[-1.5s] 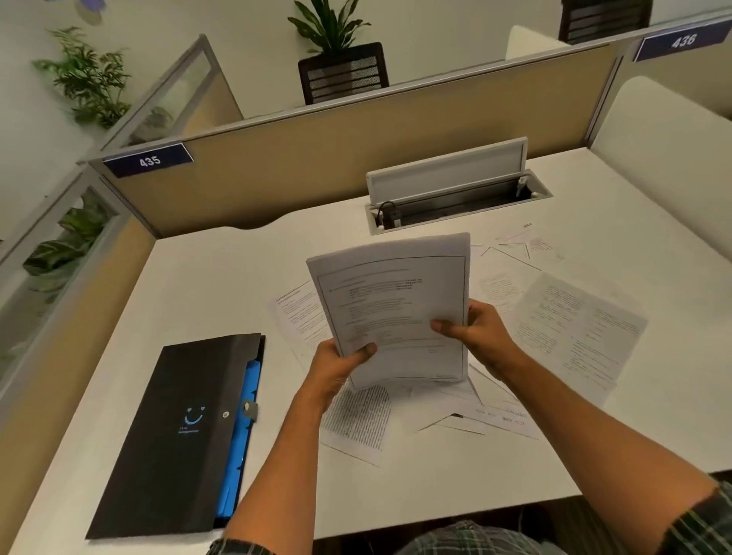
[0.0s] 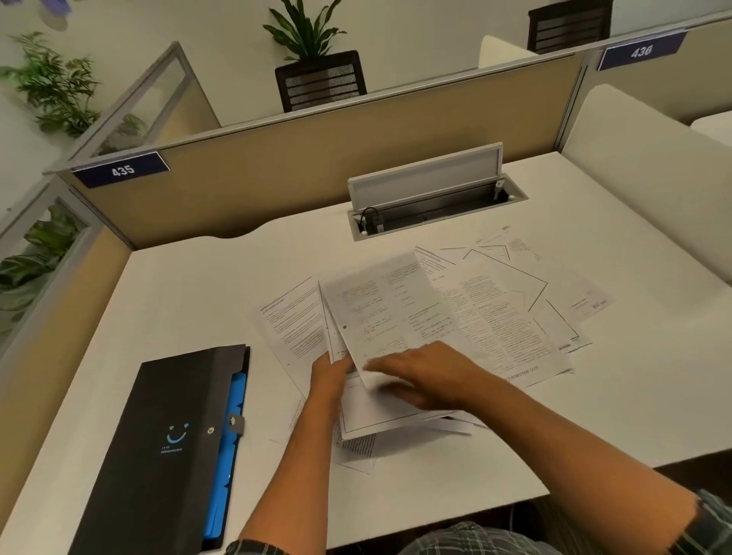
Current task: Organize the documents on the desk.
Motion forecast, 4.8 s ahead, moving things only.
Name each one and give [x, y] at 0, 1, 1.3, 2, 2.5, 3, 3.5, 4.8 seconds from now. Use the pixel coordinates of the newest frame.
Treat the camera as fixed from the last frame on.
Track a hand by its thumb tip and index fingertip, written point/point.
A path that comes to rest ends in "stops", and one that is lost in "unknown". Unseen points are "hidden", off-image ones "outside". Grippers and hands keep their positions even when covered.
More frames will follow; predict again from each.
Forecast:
stack of printed papers: [383, 378] [373, 295] [383, 319] [362, 331] [362, 338] [364, 342] [366, 346] [385, 350]
two-column exercise sheet: [389, 315] [381, 299] [386, 322] [364, 331] [365, 338] [368, 356] [371, 375] hidden
dense two-column text sheet: [503, 326] [503, 326] [503, 326] [503, 326] [477, 322] [357, 323] [346, 306] [405, 353]
left hand: [363, 351]/[358, 345] [371, 324]/[357, 306] [372, 345]/[359, 324] [347, 337]/[337, 327] [345, 343]/[332, 332] unknown
right hand: [383, 392]/[365, 364] [406, 314]/[405, 295] [411, 337]/[411, 308] [450, 370]/[461, 349] [472, 333]/[468, 330] [408, 354]/[405, 349] [412, 347]/[397, 330] [431, 314]/[463, 298]

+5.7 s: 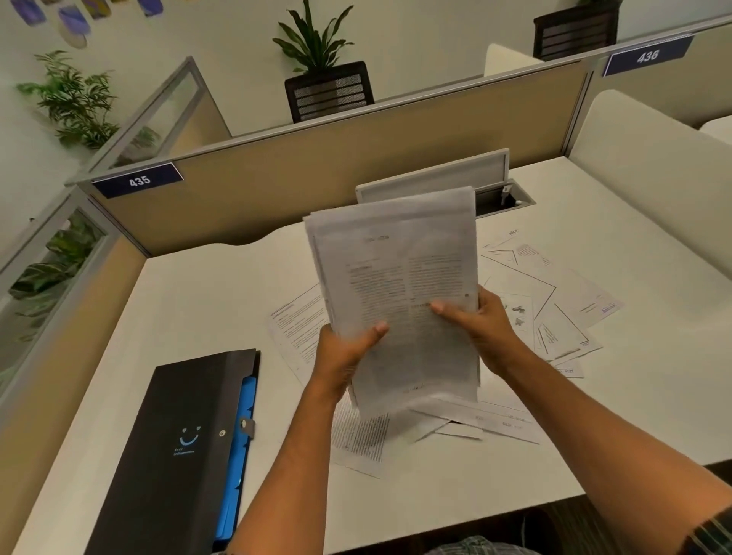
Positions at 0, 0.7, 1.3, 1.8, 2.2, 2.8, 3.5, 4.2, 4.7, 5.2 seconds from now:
stack of printed papers: [400, 300] [400, 322] [377, 337] [370, 343] [378, 348] [412, 352] [440, 302] [488, 313] [490, 321] [487, 323]
dense two-column text sheet: [403, 304] [400, 322] [379, 337] [373, 343] [381, 348] hidden hidden hidden hidden hidden
worksheet with rows of small pictures: [503, 355] [503, 355] [503, 355] [478, 316] [477, 241] [432, 328] [436, 295] [483, 311] [488, 316] [486, 317]
left hand: [389, 322]/[378, 307] [378, 333]/[371, 336] [357, 339]/[347, 331] [351, 345]/[342, 334] [359, 350]/[349, 340] [385, 343]/[379, 338] [400, 327]/[399, 318] [378, 355]/[339, 354] [374, 365]/[325, 351] [377, 356]/[329, 352]
right hand: [435, 303]/[435, 288] [452, 305]/[452, 307] [494, 366]/[541, 352] [513, 299]/[514, 306] [509, 242]/[506, 245] [453, 316]/[467, 311] [463, 311]/[467, 281] [506, 321]/[511, 326] [512, 328]/[517, 330] [510, 330]/[515, 330]

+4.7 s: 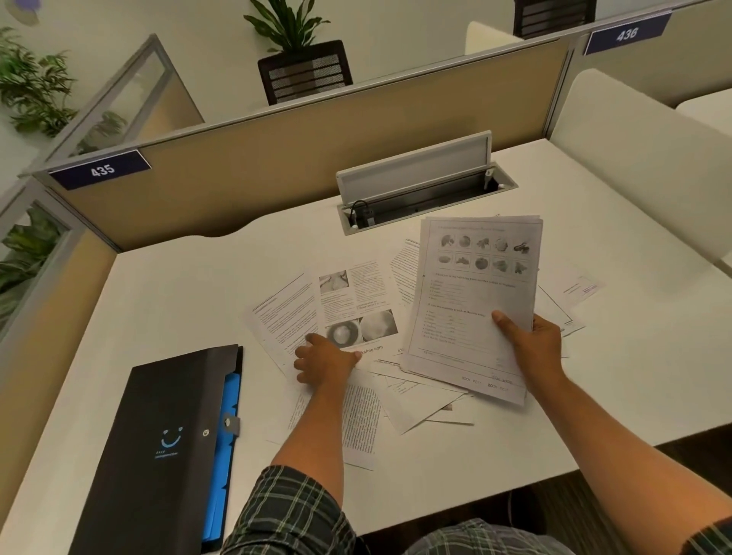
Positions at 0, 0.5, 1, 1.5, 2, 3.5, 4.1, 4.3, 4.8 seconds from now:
stack of printed papers: [475, 306] [472, 307] [466, 308] [471, 310] [473, 316] [470, 312] [463, 309] [470, 303] [427, 310]
worksheet with rows of small pictures: [475, 306] [472, 307] [466, 308] [471, 310] [473, 316] [470, 311] [463, 308] [480, 286] [464, 289]
sheet with medical photos: [355, 309] [355, 309] [355, 309] [355, 309] [355, 309] [359, 306] [379, 275] [411, 300] [397, 313]
left hand: [360, 354]/[309, 342] [362, 345]/[313, 343] [368, 335]/[321, 341] [370, 339]/[313, 325] [359, 333]/[330, 327] [351, 321]/[326, 325] [338, 274]/[336, 267] [370, 307]/[373, 295] [374, 313]/[372, 311]
right hand: [497, 312]/[502, 314] [495, 314]/[500, 314] [491, 316]/[496, 317] [497, 320]/[501, 321] [498, 324]/[502, 327] [495, 319]/[500, 324] [484, 313]/[489, 313] [470, 304]/[476, 302] [441, 310]/[442, 306]

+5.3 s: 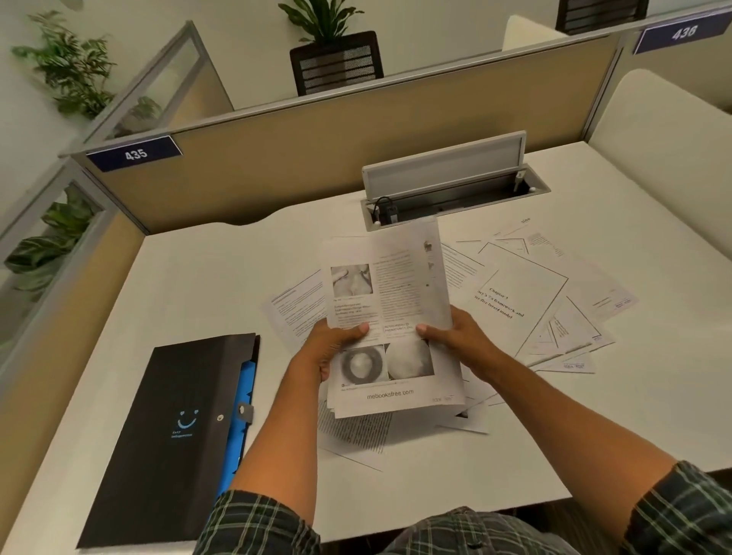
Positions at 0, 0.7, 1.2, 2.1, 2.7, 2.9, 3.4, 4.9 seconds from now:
stack of printed papers: [391, 320] [339, 336] [349, 329] [405, 321] [398, 295] [394, 298] [379, 324] [412, 326]
sheet with medical photos: [387, 323] [337, 336] [345, 331] hidden hidden hidden hidden hidden
sheet with paragraphs and a short list: [457, 269] [457, 269] [412, 230] [401, 315] [401, 303] [399, 304] [381, 327] hidden
bordered chapter title page: [503, 303] [503, 303] [503, 303] [503, 303] [503, 303] [503, 303] [503, 303] [414, 314]
left hand: [369, 332]/[366, 319] [323, 343]/[320, 333] [332, 340]/[331, 328] [366, 309]/[373, 319] [377, 313]/[365, 293] [378, 313]/[368, 297] [364, 328]/[354, 314] [336, 288]/[374, 319]
right hand: [416, 326]/[416, 309] [408, 350]/[416, 318] [456, 260]/[451, 257] [425, 298]/[422, 294] [424, 306]/[427, 280] [417, 302]/[420, 289] [446, 363]/[464, 317] [432, 303]/[445, 277]

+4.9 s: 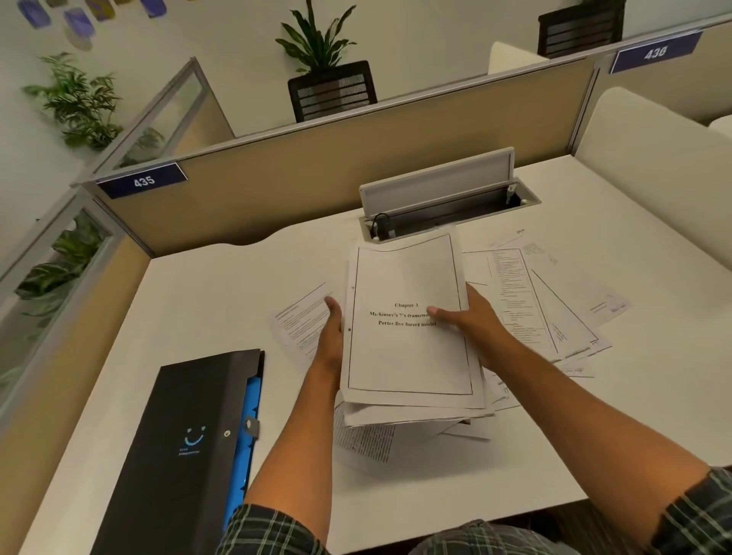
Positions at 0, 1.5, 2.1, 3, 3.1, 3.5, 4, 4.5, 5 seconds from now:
stack of printed papers: [409, 334] [355, 372] [373, 367] [399, 289] [399, 298] [392, 311] [378, 348] [376, 356] [366, 355]
bordered chapter title page: [409, 318] [355, 366] [373, 367] hidden hidden hidden hidden hidden hidden
sheet with headings and short fields: hidden [440, 322] [375, 285] [399, 289] [399, 298] [392, 311] [378, 348] [376, 356] [366, 355]
mostly blank sheet with one paragraph: hidden hidden [450, 310] [450, 310] [450, 310] [450, 310] [450, 310] [448, 318] [452, 242]
left hand: [334, 299]/[372, 329] [335, 370]/[328, 371] [339, 354]/[342, 351] [379, 303]/[368, 283] [376, 305]/[368, 280] [375, 324]/[368, 311] [358, 349]/[349, 341] [356, 362]/[351, 356] [350, 357]/[344, 351]
right hand: [428, 311]/[440, 286] [439, 370]/[438, 363] [414, 329]/[394, 317] [423, 306]/[426, 278] [422, 310]/[424, 275] [420, 315]/[422, 309] [454, 353]/[492, 336] [461, 354]/[490, 342] [507, 275]/[501, 283]

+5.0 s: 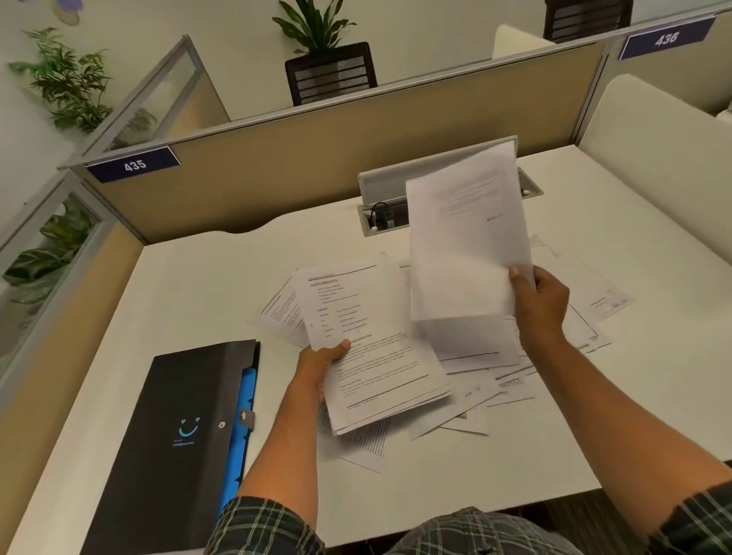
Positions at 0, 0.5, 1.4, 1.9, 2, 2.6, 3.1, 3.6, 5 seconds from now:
stack of printed papers: [368, 346] [385, 334] [396, 318] [371, 304] [368, 315] [367, 337] [369, 340] [394, 338] [381, 321]
mostly blank sheet with one paragraph: [469, 235] [397, 325] [402, 319] [374, 303] [371, 314] [367, 338] [346, 370] hidden hidden
sheet with a small table: hidden [457, 298] [457, 298] [457, 298] [457, 298] [468, 228] [398, 302] [400, 330] [381, 321]
left hand: [352, 347]/[346, 342] [355, 330]/[358, 331] [376, 328]/[368, 306] [353, 308]/[342, 309] [349, 315]/[337, 316] [347, 333]/[337, 335] [353, 323]/[347, 323] [348, 327]/[358, 325] [356, 321]/[347, 317]
right hand: [514, 268]/[508, 275] [437, 321]/[450, 331] [418, 323]/[417, 298] [465, 347]/[510, 327] [466, 348]/[508, 330] [514, 268]/[506, 279] [457, 310]/[459, 308] [436, 312]/[428, 328] [491, 331]/[535, 325]

